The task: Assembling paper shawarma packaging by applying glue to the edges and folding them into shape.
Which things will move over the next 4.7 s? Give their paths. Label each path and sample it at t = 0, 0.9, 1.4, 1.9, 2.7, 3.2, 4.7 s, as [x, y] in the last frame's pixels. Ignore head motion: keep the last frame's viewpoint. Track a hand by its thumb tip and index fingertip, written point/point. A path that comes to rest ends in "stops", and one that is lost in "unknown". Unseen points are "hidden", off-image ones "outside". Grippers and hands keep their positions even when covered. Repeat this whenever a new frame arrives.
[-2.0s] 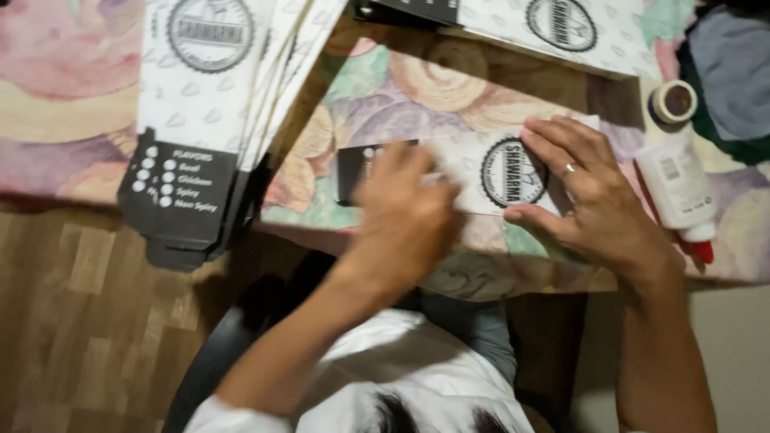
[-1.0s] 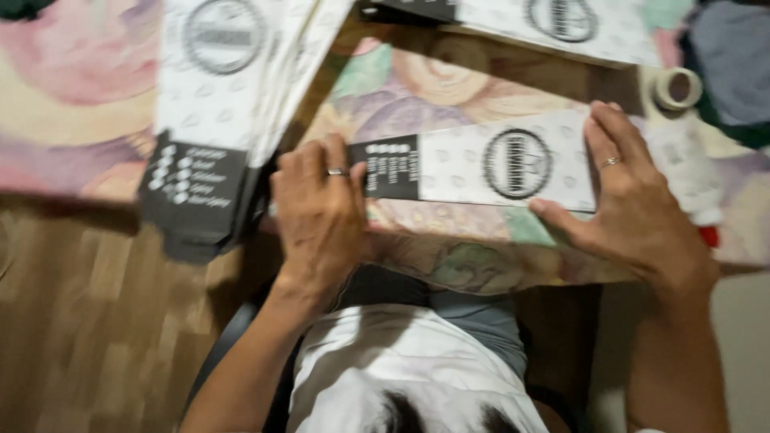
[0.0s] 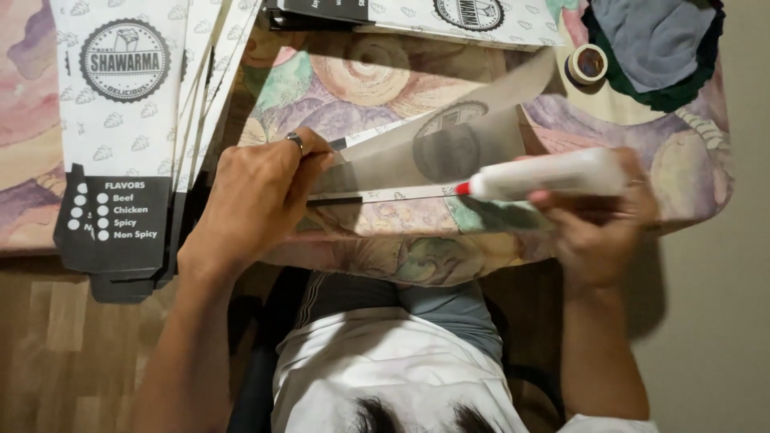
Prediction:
white glue bottle with red tip: [547, 177] [468, 183] [381, 187] [507, 235] [633, 146] [633, 146] [681, 174]
black and white paper shawarma wrapper: [421, 150] [411, 139] [427, 138] [401, 160] [240, 90] [123, 115] [123, 115]
black and white paper shawarma wrapper: [415, 12] [415, 12] [415, 12] [415, 12] outside [413, 150] [419, 143]
left hand: [327, 157]/[316, 158] [317, 143]/[312, 148] [333, 163]/[327, 164] [342, 223]/[352, 199] [160, 181]/[122, 148] [259, 176]/[265, 169] [332, 220]/[347, 182]
right hand: [536, 192]/[603, 152] [460, 198]/[522, 154] [383, 214]/[427, 164] [523, 236]/[512, 183] [524, 58]/[523, 15] [473, 186]/[449, 166] [703, 185]/[735, 153]

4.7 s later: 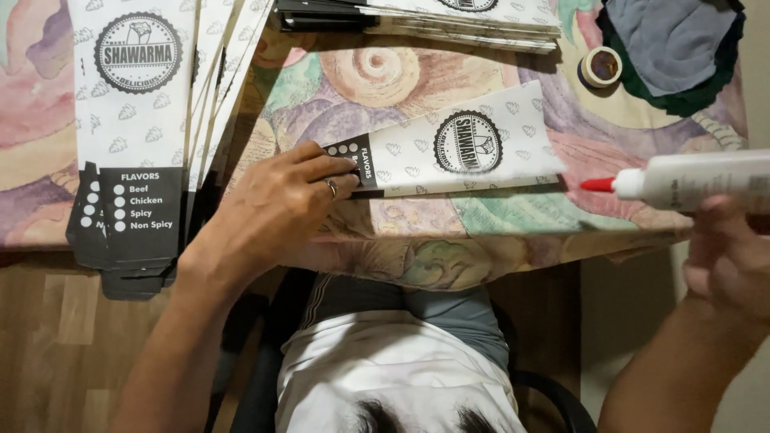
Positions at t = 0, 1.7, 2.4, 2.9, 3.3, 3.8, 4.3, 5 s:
white glue bottle with red tip: [695, 182] [552, 135] [627, 157] stops
black and white paper shawarma wrapper: [427, 148] [409, 152] [421, 153] stops
left hand: [340, 223]/[355, 186] [335, 164]/[347, 177] [350, 207]/[355, 189] [365, 208]/[358, 190] [417, 182]/[401, 179] [332, 181]/[309, 142] [318, 184]/[275, 146] [330, 199]/[318, 167]
right hand: [718, 193]/[752, 161] [551, 155]/[604, 160] [515, 194]/[508, 181] [418, 186]/[412, 124] [479, 192]/[494, 106] [480, 191]/[497, 101] [478, 191]/[495, 105] [478, 188]/[491, 106]

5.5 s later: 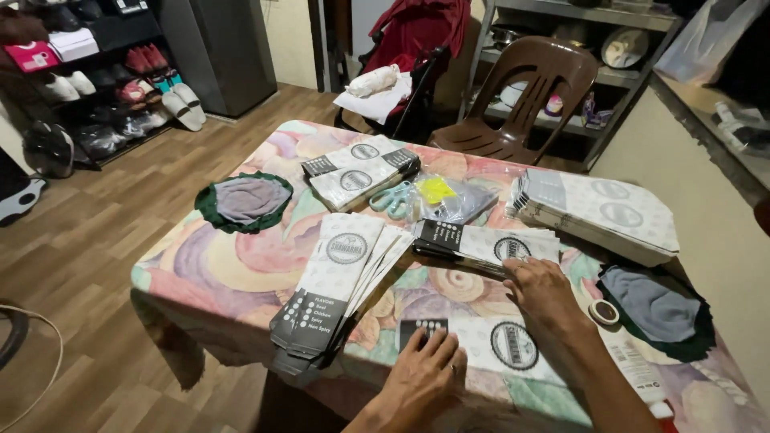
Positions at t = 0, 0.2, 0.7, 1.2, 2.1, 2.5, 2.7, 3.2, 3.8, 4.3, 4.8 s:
white glue bottle with red tip: [638, 373] [638, 373] hidden hidden [650, 384] [618, 389] [635, 395] [585, 378] [467, 339] [665, 371] [630, 357]
black and white paper shawarma wrapper: [481, 343] [479, 363] [347, 267] [329, 281] stops
black and white paper shawarma wrapper: [487, 243] [492, 254] [480, 347] [480, 347] [509, 328] [514, 331] [510, 329] [505, 322] [501, 314] [505, 332] [503, 335]
left hand: [459, 393]/[460, 355] [443, 391]/[451, 380] [302, 283]/[299, 272] [436, 354]/[445, 345] [446, 353]/[451, 345] [438, 327]/[434, 326] [437, 324]/[432, 326] [440, 322]/[433, 325] [440, 316]/[435, 319] [441, 335]/[437, 334] [459, 376]/[460, 352]
right hand: [506, 286]/[503, 265] [527, 279]/[512, 267] [529, 348]/[518, 325] unknown

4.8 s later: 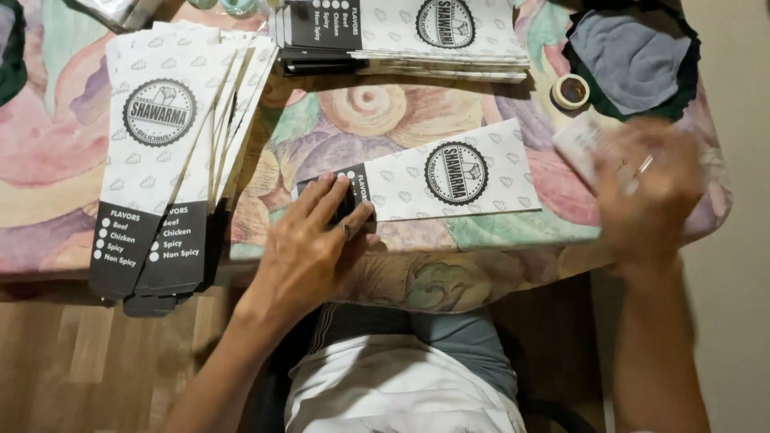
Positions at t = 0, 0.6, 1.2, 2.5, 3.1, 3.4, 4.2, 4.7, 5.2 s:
white glue bottle with red tip: [586, 150] [596, 163] [596, 163] [596, 163] [596, 163] [575, 141] [560, 196] [600, 195] [398, 207]
black and white paper shawarma wrapper: [417, 180] [415, 181] [415, 180] [343, 126] [160, 151] stops
black and white paper shawarma wrapper: [403, 22] [403, 22] [403, 22] [448, 53] [426, 183] [427, 183] [441, 180] [443, 171] [449, 151]
left hand: [372, 240]/[370, 208] [393, 263]/[356, 198] [421, 219]/[405, 204] [233, 226]/[228, 217] [348, 230]/[372, 205] [367, 220]/[377, 202] [354, 184]/[354, 182] [355, 176]/[347, 181] [347, 168]/[343, 174]
right hand: [595, 153]/[607, 135] [476, 230]/[478, 203] [460, 195]/[469, 130] [475, 93]/[451, 79] [496, 214]/[491, 201] [571, 180]/[567, 153] [547, 216]/[603, 182] [584, 207]/[662, 178] [406, 222]/[448, 178]

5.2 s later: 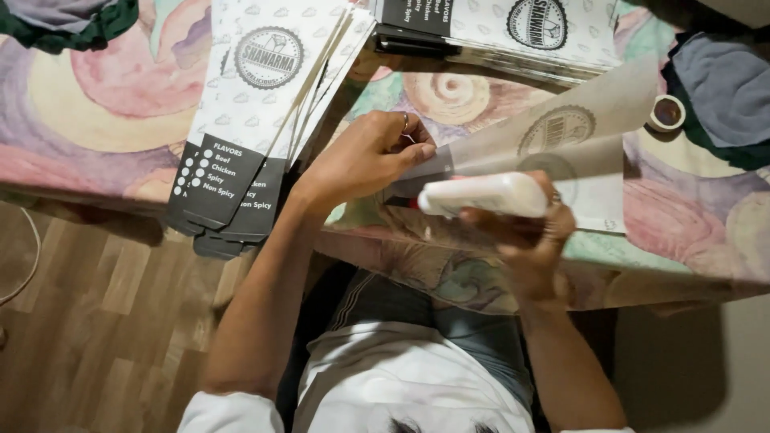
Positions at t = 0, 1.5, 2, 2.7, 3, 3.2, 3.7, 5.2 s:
white glue bottle with red tip: [479, 196] [700, 169] [700, 169] [700, 169] [700, 169] [700, 169] [700, 169] [674, 216]
black and white paper shawarma wrapper: [529, 150] [503, 175] [494, 177] [500, 176] [505, 174] [495, 227] [264, 95] [265, 103]
black and white paper shawarma wrapper: [496, 19] [496, 19] [496, 19] [496, 19] [496, 19] [497, 11] [484, 178] [509, 168]
left hand: [427, 150]/[419, 156] [451, 229]/[432, 164] [479, 248]/[474, 181] [458, 202]/[390, 134] [485, 252]/[490, 172] [438, 239]/[475, 206] [225, 115]/[202, 92] [424, 152]/[416, 154]
right hand: [468, 215]/[522, 177] [578, 232]/[580, 208] [541, 191]/[532, 142] [547, 187]/[570, 123] [550, 70]/[550, 34] [531, 78]/[519, 28] [514, 219]/[505, 198] [657, 235]/[753, 207]

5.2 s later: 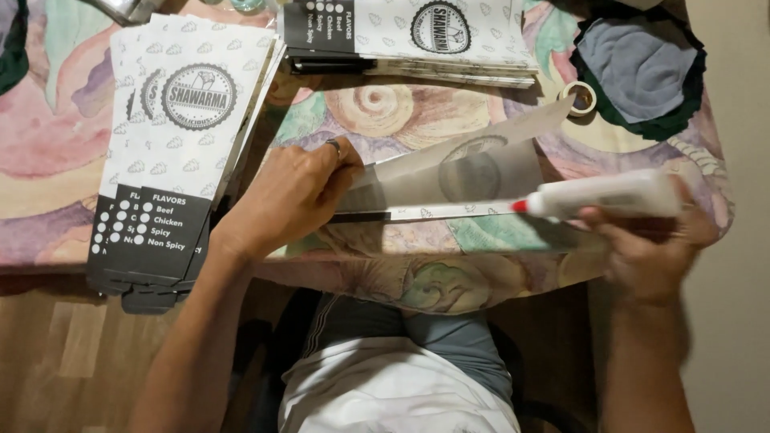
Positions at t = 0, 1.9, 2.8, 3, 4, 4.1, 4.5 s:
white glue bottle with red tip: [598, 197] [594, 172] [594, 172] [594, 172] [594, 172] [594, 172] [590, 184]
black and white paper shawarma wrapper: [439, 174] [432, 188] [421, 178] [421, 190] [170, 153] stops
black and white paper shawarma wrapper: [399, 25] [399, 25] [399, 25] [399, 25] [411, 161] [413, 166] [418, 170]
left hand: [353, 171]/[346, 174] [382, 256]/[399, 216] [423, 249]/[411, 194] [401, 234]/[403, 208] [355, 197]/[369, 181] [362, 200]/[378, 184] [362, 213]/[373, 193]
right hand: [590, 215]/[665, 179] [412, 280]/[423, 211] [449, 207]/[461, 133] [480, 139]/[504, 98] [451, 197]/[429, 185] [479, 192]/[472, 176] [576, 187]/[608, 152]

